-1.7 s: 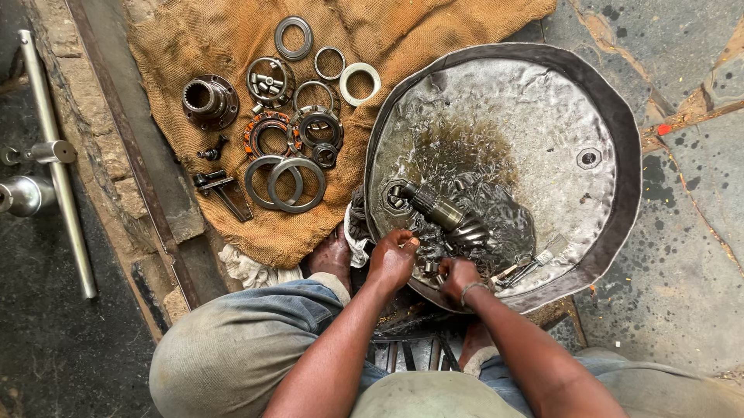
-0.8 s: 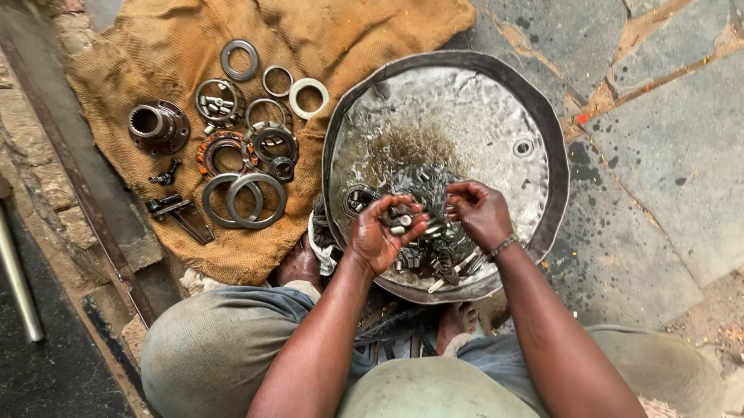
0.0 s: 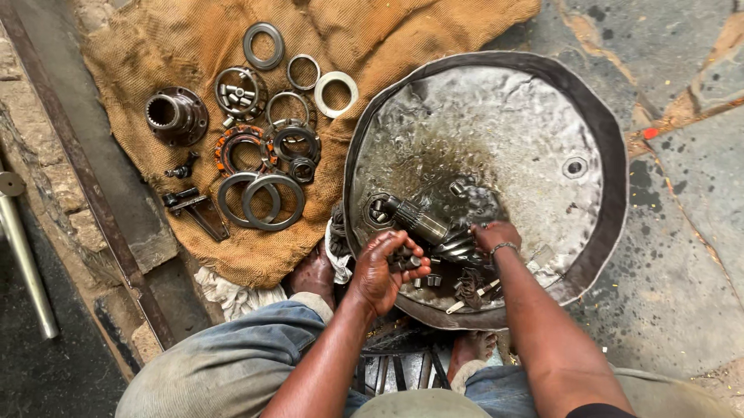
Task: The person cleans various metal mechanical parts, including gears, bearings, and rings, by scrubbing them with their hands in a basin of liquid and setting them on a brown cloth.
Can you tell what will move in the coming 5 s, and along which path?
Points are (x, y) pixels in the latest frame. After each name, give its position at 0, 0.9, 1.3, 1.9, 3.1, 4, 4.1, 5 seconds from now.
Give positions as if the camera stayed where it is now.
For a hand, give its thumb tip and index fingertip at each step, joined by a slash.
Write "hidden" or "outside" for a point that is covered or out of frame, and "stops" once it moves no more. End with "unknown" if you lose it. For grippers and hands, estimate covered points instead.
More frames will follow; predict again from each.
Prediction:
bunch of small steel bearing rollers: (405, 261) (398, 244) (410, 248) (411, 254) (411, 253) (418, 240) (427, 241) (468, 246)
left hand: (399, 231)/(407, 243) (384, 220)/(402, 221) (400, 219)/(412, 231) (402, 221)/(426, 229) (401, 222)/(423, 229) (404, 214)/(429, 218) (413, 211)/(436, 219) (450, 221)/(508, 228)
right hand: (473, 227)/(483, 236) (405, 225)/(406, 213) (496, 242)/(493, 238) (507, 241)/(511, 242) (504, 216)/(499, 206) (500, 224)/(496, 216) (510, 211)/(499, 200) (484, 223)/(479, 207)

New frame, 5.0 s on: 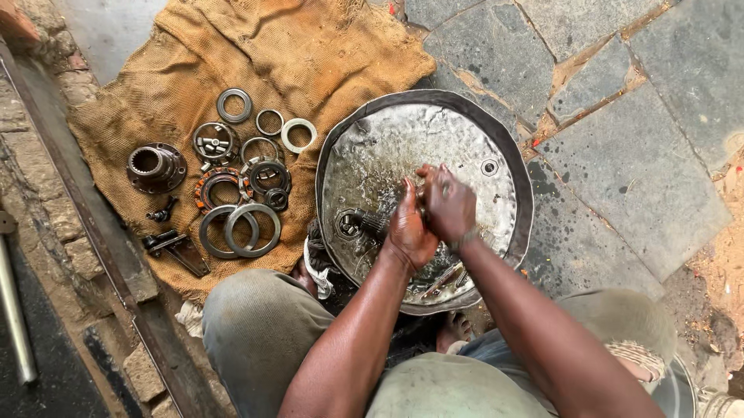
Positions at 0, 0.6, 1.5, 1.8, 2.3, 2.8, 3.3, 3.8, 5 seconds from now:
bunch of small steel bearing rollers: (421, 200) hidden hidden (414, 196) (410, 203) (406, 209) (418, 202) (416, 203) (387, 221)
left hand: (405, 179)/(441, 180) (382, 183)/(426, 188) (377, 178)/(430, 184) (383, 177)/(428, 176) (371, 177)/(418, 180) (388, 185)/(416, 183) (400, 188)/(428, 184) (403, 183)/(421, 173) (376, 197)/(386, 203)
right hand: (427, 180)/(421, 177) (412, 193)/(404, 186) (413, 198)/(406, 193) (412, 179)/(407, 178) (400, 195)/(395, 183) (421, 172)/(408, 180) (422, 182)/(423, 173) (434, 174)/(429, 170) (441, 234)/(427, 222)

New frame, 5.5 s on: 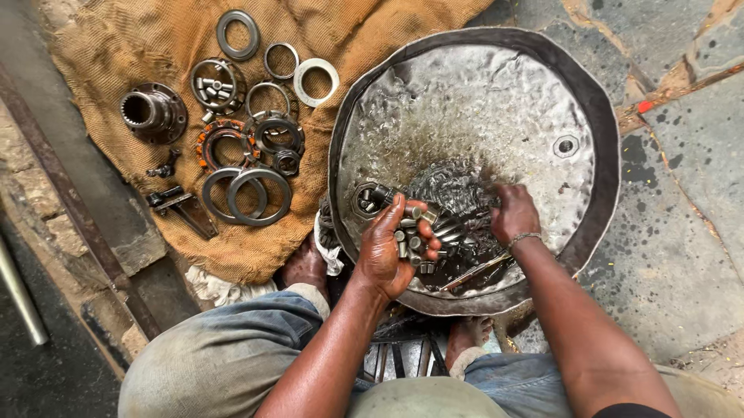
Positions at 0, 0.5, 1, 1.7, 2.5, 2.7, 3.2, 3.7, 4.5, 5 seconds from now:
bunch of small steel bearing rollers: (414, 235) (414, 232) (431, 235) (441, 242) (426, 232) (424, 243) (432, 253) (431, 235) (459, 251) (474, 253)
left hand: (395, 198)/(420, 208) (401, 198)/(427, 203) (415, 204)/(440, 201) (449, 195)/(459, 208) (416, 206)/(431, 219) (420, 209)/(428, 217) (422, 215)/(451, 220) (422, 210)/(440, 212) (368, 199)/(417, 193) (386, 205)/(435, 203)
right hand: (493, 213)/(491, 193) (484, 214)/(479, 202) (504, 209)/(490, 199) (429, 216)/(422, 233) (500, 242)/(498, 239) (472, 246)/(470, 246) (454, 245)/(450, 243) (463, 222)/(447, 221) (475, 228)/(460, 221) (465, 236)/(467, 223)

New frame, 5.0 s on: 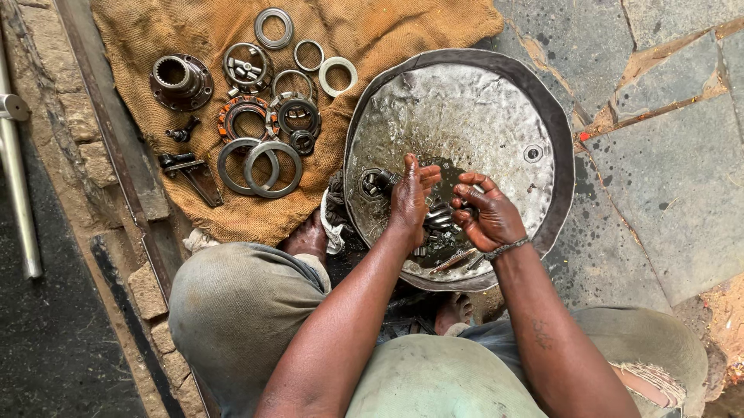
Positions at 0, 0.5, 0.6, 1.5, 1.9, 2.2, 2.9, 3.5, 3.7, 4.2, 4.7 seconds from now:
bunch of small steel bearing rollers: (470, 202) (484, 199) (482, 196) (505, 169) (458, 188) (452, 190) (474, 178) (474, 181) (471, 188) (478, 194) (499, 207)
left hand: (405, 157)/(437, 169) (399, 162)/(427, 174) (399, 161)/(426, 174) (399, 164)/(417, 177) (405, 167)/(421, 177) (408, 166)/(428, 179) (465, 179)/(455, 164) (458, 179)/(461, 163) (464, 180)/(465, 157) (478, 196)/(478, 179) (485, 198)/(495, 185)
right hand: (463, 187)/(464, 179) (481, 175)/(478, 167) (487, 174)/(478, 168) (501, 154)/(504, 145) (455, 176)/(451, 168) (450, 177)/(445, 171) (494, 160)/(468, 142) (485, 167)/(469, 154) (482, 170)/(460, 156) (494, 178)/(471, 168) (502, 188)/(505, 201)

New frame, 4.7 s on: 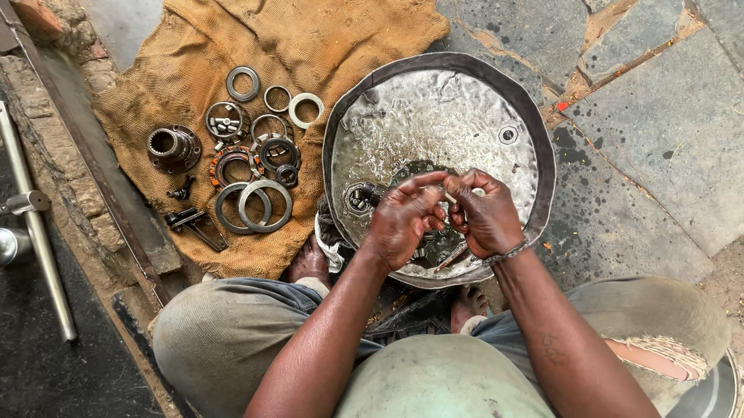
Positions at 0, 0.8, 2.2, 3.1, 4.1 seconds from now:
bunch of small steel bearing rollers: (455, 199) (459, 208) (428, 214) (439, 202) (422, 200)
left hand: (434, 193)/(444, 179) (451, 198)/(452, 190) (433, 188)/(437, 189) (464, 206)/(458, 193) (417, 170)/(423, 178)
right hand: (452, 180)/(459, 191) (461, 179)/(452, 185) (440, 192)/(448, 192) (465, 175)/(463, 193) (465, 193)/(456, 180)

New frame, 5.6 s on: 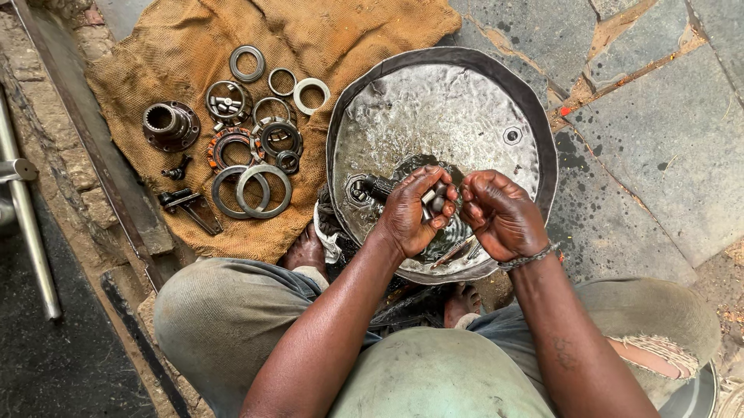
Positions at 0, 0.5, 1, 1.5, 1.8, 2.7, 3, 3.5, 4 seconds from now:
left hand: (437, 170)/(445, 179) (428, 167)/(440, 181) (436, 169)/(440, 182) (453, 186)/(458, 183) (456, 189)/(458, 187) (442, 183)/(446, 191) (440, 183)/(446, 191) (416, 173)/(436, 187) (388, 165)/(430, 177)
right hand: (481, 180)/(471, 183) (485, 170)/(466, 183) (465, 191)/(471, 172) (466, 184)/(469, 183) (472, 180)/(467, 186) (450, 196)/(451, 189) (451, 191)/(450, 188) (456, 183)/(452, 186) (435, 175)/(421, 173)

